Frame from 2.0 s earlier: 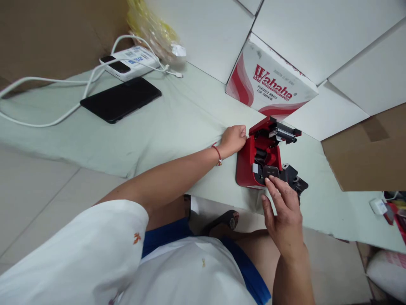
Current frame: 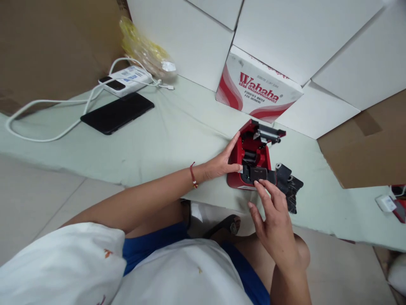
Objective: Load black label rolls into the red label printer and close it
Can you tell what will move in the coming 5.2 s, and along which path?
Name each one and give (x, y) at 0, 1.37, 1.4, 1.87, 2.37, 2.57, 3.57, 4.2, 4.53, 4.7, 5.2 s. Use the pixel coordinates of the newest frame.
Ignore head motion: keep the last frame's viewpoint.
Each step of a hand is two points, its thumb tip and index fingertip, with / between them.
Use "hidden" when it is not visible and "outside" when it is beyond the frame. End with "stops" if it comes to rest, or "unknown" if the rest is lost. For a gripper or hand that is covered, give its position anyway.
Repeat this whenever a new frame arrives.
black label roll with brownish print: (250, 158) (266, 197) stops
plain black label roll: (283, 173) (283, 173) (283, 173) (281, 173) (262, 164) (249, 157) (238, 155) (249, 159) (262, 174) (261, 172) (258, 172)
left hand: (245, 169)/(243, 131) (242, 166)/(244, 132) (242, 166)/(244, 133) (242, 165)/(246, 136) (242, 166)/(246, 135) (243, 166)/(246, 135) (243, 166)/(247, 136) (257, 118)/(262, 122) (246, 155)/(254, 163) (245, 156)/(252, 163) (245, 166)/(245, 130)
right hand: (253, 203)/(254, 182) (275, 172)/(271, 167) (275, 171)/(271, 165) (286, 171)/(285, 166) unknown

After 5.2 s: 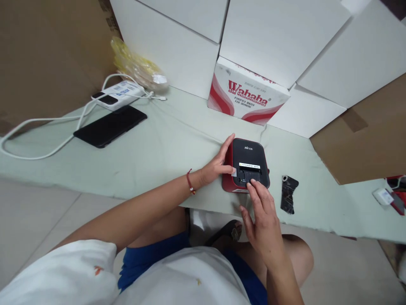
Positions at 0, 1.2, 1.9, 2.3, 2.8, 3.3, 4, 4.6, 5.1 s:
plain black label roll: (250, 175) (274, 159) (266, 185) stops
black label roll with marble pattern: (289, 188) (289, 188) (289, 188) (306, 195) (250, 157) (247, 157) (248, 159) (248, 155) (239, 159)
left hand: (237, 170)/(235, 135) (221, 150)/(219, 148) (225, 142)/(215, 156) (221, 147)/(220, 152) (218, 161)/(222, 163) stops
right hand: (246, 207)/(247, 183) (276, 166)/(276, 157) (291, 177)/(293, 174) (304, 200)/(296, 191) (252, 161)/(252, 155) (247, 157)/(241, 147) (250, 156)/(249, 150) (248, 157)/(246, 148) (247, 189)/(242, 172)

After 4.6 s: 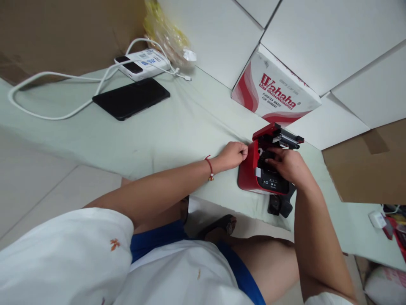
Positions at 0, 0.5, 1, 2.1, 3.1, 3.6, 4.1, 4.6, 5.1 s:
plain black label roll: (287, 202) (287, 202) (287, 202) (287, 202) (287, 202) (287, 202) (287, 202) (287, 202) (300, 194)
black label roll with marble pattern: (267, 158) (265, 161) (266, 163) (269, 164) (276, 180) (266, 163) (322, 182) (299, 195) (303, 196)
left hand: (239, 158)/(243, 161) (239, 158)/(244, 161) (237, 158)/(244, 161) (288, 126)/(287, 132) (260, 172)/(259, 133) (255, 153)/(254, 135) (237, 159)/(239, 160) (239, 159)/(242, 160) (238, 159)/(243, 161)
right hand: (269, 160)/(266, 150) (271, 194)/(268, 175) (268, 206)/(272, 185) (267, 206)/(271, 187) (265, 207)/(270, 187) (273, 163)/(266, 159) (314, 186)/(309, 177) (298, 188)/(294, 182) (300, 198)/(294, 192)

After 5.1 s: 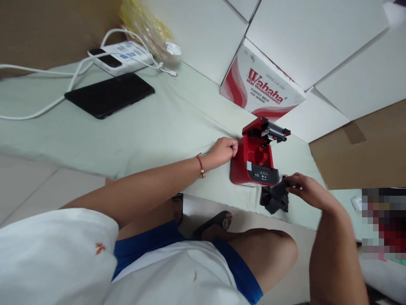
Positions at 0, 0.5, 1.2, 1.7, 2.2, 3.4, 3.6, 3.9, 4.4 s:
plain black label roll: (289, 183) (254, 156) (249, 154) (260, 157) (264, 157) (267, 171) (267, 171) (258, 159) (275, 153)
left hand: (229, 154)/(234, 156) (229, 155)/(235, 156) (230, 154)/(234, 157) (228, 155)/(233, 156) (230, 148)/(236, 151) (254, 167)/(260, 130) (249, 167)/(250, 127) (249, 158)/(248, 126) (229, 150)/(232, 150)
right hand: (289, 187)/(284, 183) (268, 161)/(259, 151) (261, 162)/(257, 156) (258, 192)/(260, 174) (261, 194)/(263, 177) (260, 196)/(262, 178) (262, 195)/(261, 179) (271, 162)/(264, 158) (279, 162)/(273, 150)

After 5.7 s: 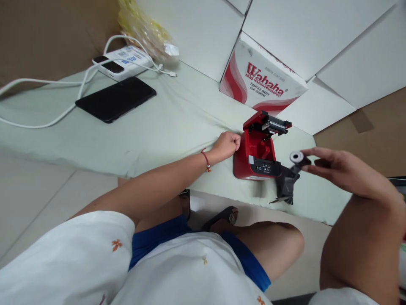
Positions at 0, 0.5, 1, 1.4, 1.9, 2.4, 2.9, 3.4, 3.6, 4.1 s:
black label roll with brownish print: (301, 159) (257, 141) (258, 146) (256, 149) (257, 149) (258, 149) (265, 164) (264, 165) (264, 165) (255, 147)
left hand: (232, 148)/(236, 151) (232, 148)/(237, 150) (234, 148)/(237, 150) (232, 149)/(236, 151) (230, 144)/(236, 145) (263, 108)/(264, 110) (256, 151)/(259, 156) (255, 159)/(254, 120) (253, 156)/(249, 122) (228, 140)/(229, 140)
right hand: (299, 167)/(292, 157) (262, 148)/(259, 138) (262, 147)/(257, 139) (269, 186)/(268, 171) (264, 185)/(266, 167) (260, 185)/(263, 168) (262, 187)/(264, 169) (262, 187)/(264, 168) (262, 187)/(262, 169) (263, 147)/(257, 143)

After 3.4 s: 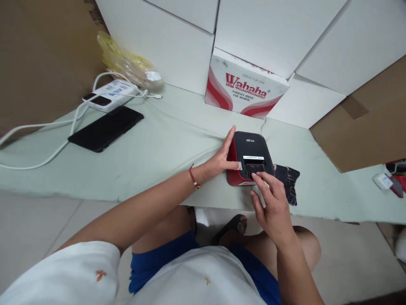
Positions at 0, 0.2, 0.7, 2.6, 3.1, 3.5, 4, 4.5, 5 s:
black label roll with brownish print: (254, 169) (254, 169) (246, 150) (268, 192) (268, 192) (268, 192) (268, 192) hidden hidden
black label roll with marble pattern: (292, 179) (292, 179) (292, 179) (292, 179) (304, 180) (256, 149) (245, 147) (243, 151) (246, 153)
left hand: (244, 164)/(237, 125) (241, 161)/(234, 127) (216, 149)/(217, 148) (216, 147)/(219, 145) (217, 155)/(220, 155) (218, 155)/(221, 155) (219, 155)/(222, 155) (217, 152)/(222, 153) (252, 106)/(255, 117)
right hand: (255, 192)/(251, 173) (255, 191)/(250, 173) (253, 150)/(247, 146) (300, 161)/(295, 160) (306, 184)/(298, 178) (264, 156)/(256, 145) (248, 151)/(242, 141) (258, 183)/(250, 170) (255, 193)/(253, 172)

